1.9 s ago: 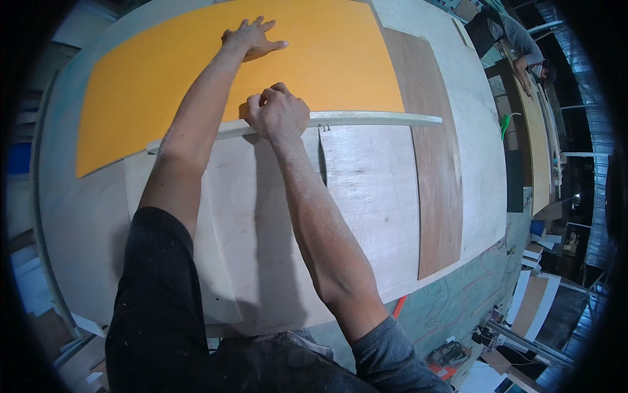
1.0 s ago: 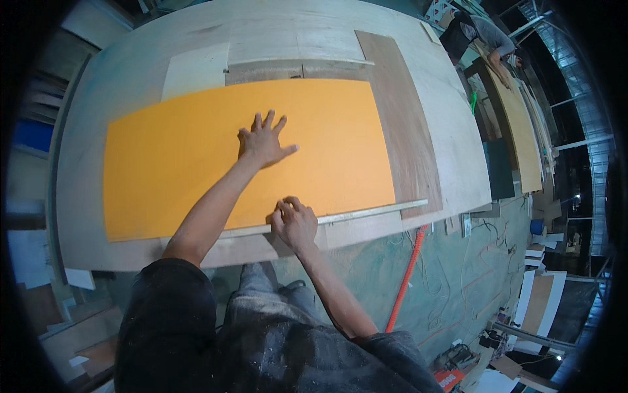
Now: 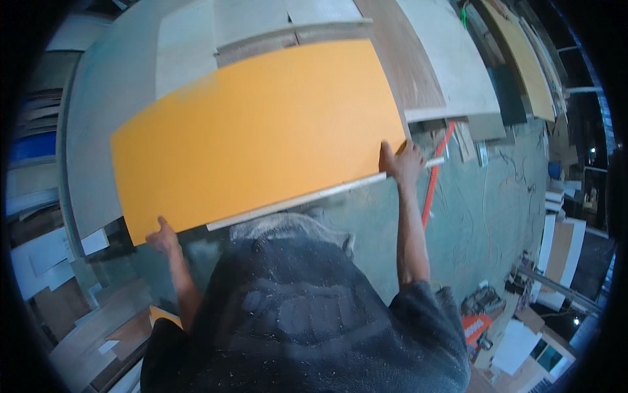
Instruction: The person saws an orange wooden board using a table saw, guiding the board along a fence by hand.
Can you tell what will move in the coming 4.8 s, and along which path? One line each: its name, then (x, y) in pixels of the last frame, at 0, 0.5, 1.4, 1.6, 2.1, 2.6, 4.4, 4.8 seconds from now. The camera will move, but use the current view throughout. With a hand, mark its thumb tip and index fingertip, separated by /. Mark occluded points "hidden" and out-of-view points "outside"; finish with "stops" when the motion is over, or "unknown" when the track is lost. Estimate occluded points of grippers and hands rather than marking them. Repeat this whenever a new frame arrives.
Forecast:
orange wooden board: (263, 133) (271, 131) (271, 134) (266, 135) (267, 128) (269, 111) (250, 21) (238, 0)
wooden saw sled with pale fence rails: (319, 195) (325, 195) (325, 195) (325, 195) (338, 191) (331, 184) (306, 51) (292, 21)
left hand: (161, 214)/(156, 222) (169, 215)/(176, 212) (171, 217)/(179, 213) (173, 218)/(181, 214) (273, 114)/(258, 88) unknown
right hand: (386, 144)/(407, 142) (385, 139)/(407, 142) (392, 141)/(413, 145) (390, 143)/(412, 145) (293, 208)/(301, 172) (293, 180)/(289, 155) (249, 69)/(261, 35) (240, 40)/(251, 10)

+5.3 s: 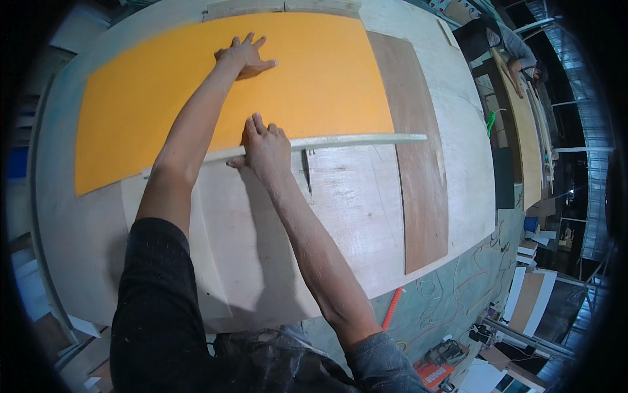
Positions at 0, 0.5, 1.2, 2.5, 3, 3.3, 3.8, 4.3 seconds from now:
orange wooden board: (234, 84) (251, 219) (257, 299) (273, 285) (275, 285) (274, 284) (276, 290) (274, 290)
wooden saw sled with pale fence rails: (309, 142) (325, 275) (339, 333) (321, 343) stops
left hand: (273, 67)/(261, 38) (293, 198)/(279, 160) (293, 291)/(279, 263) (172, 327)/(176, 321) stops
right hand: (235, 170)/(253, 122) (270, 296)/(280, 264) (296, 347)/(306, 324) (388, 291)/(406, 287) (388, 291)/(405, 286) (389, 290)/(403, 288) (390, 296)/(401, 295) (389, 295)/(403, 295)

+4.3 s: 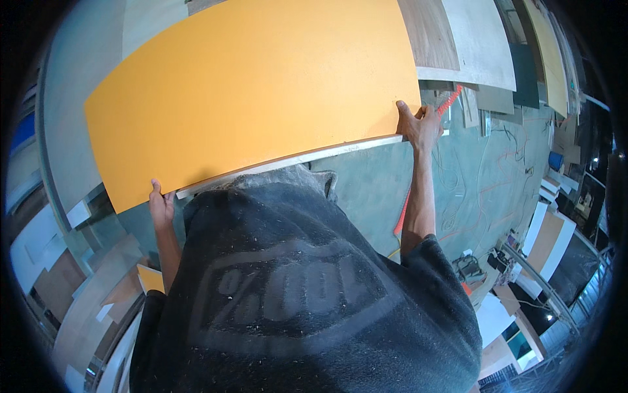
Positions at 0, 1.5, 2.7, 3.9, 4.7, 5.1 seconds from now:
orange wooden board: (255, 86) (247, 61) outside outside outside outside
wooden saw sled with pale fence rails: (309, 156) (315, 143) (302, 25) outside outside (310, 45)
left hand: (151, 182)/(158, 176) (281, 41)/(267, 10) outside outside outside outside
right hand: (398, 103)/(416, 114) (256, 162)/(259, 120) (223, 46)/(237, 10) outside outside (239, 61)/(245, 25)

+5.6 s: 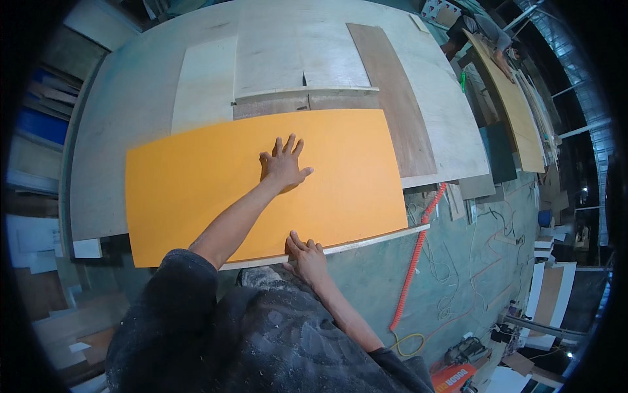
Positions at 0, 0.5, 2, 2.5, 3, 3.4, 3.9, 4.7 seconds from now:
orange wooden board: (267, 187) (267, 191) (277, 190) (268, 187) (275, 189) (281, 187) (278, 191) (277, 192)
wooden saw sled with pale fence rails: (330, 251) (312, 255) stops
left hand: (309, 171)/(299, 141) (279, 168)/(276, 156) (402, 255)/(404, 249) (164, 207)/(168, 205) (180, 249)/(185, 247) (177, 248)/(183, 245) (180, 254)/(186, 251) (185, 254)/(193, 256)
right hand: (287, 264)/(289, 236) (317, 249)/(323, 235) (325, 243)/(331, 236) (386, 213)/(402, 211) (389, 206)/(400, 211) (390, 205)/(401, 208) (392, 204)/(406, 204) (394, 208)/(404, 212)

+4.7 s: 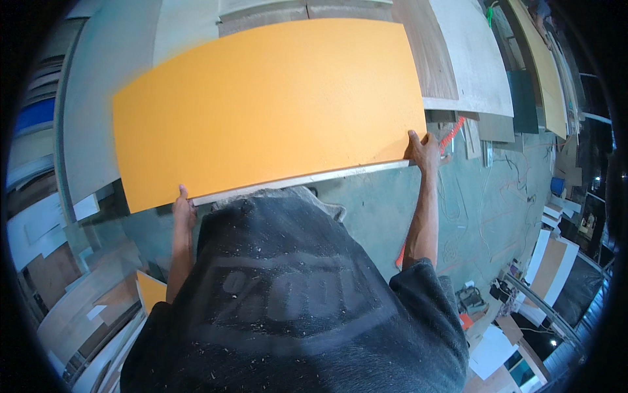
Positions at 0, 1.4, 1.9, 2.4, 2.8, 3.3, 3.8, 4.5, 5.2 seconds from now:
orange wooden board: (273, 108) (265, 54) (260, 24) (264, 6) outside outside outside outside (259, 48)
wooden saw sled with pale fence rails: (319, 177) (323, 126) (321, 80) (317, 50) (315, 36) (314, 21) outside outside (322, 106)
left hand: (179, 188)/(188, 189) (285, 59)/(275, 26) (283, 25)/outside (279, 5)/outside outside outside outside outside (291, 46)/(281, 16)
right hand: (407, 129)/(418, 135) (264, 141)/(278, 108) (254, 95)/(274, 74) (250, 67)/(269, 47) (248, 54)/(268, 32) (249, 39)/(267, 16) (248, 7)/outside outside (279, 116)/(282, 95)

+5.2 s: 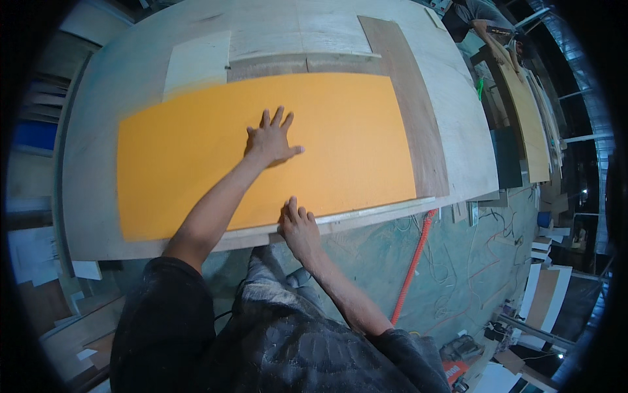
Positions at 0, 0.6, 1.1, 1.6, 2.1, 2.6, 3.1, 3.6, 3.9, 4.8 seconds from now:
orange wooden board: (267, 149) (273, 202) (284, 205) (285, 205) (286, 207) (288, 210) (286, 207) (284, 208) (283, 205) (283, 163)
wooden saw sled with pale fence rails: (327, 219) (337, 269) (324, 275) (324, 275) (324, 275) (324, 275) (324, 275) (324, 275) (334, 272) (330, 237)
left hand: (299, 150)/(289, 113) (300, 203)/(290, 170) (172, 263)/(179, 264) (168, 262)/(174, 257) (169, 263)/(176, 258) (169, 268)/(177, 262) (171, 269)/(179, 265) (207, 223)/(196, 217) (304, 201)/(291, 164) (297, 165)/(286, 129)
right hand: (286, 224)/(288, 204) (293, 275)/(298, 254) (407, 219)/(416, 225) (407, 218)/(413, 227) (411, 215)/(417, 224) (410, 221)/(417, 230) (410, 222)/(415, 230) (333, 260)/(350, 238) (284, 283)/(292, 248) (277, 255)/(280, 216)

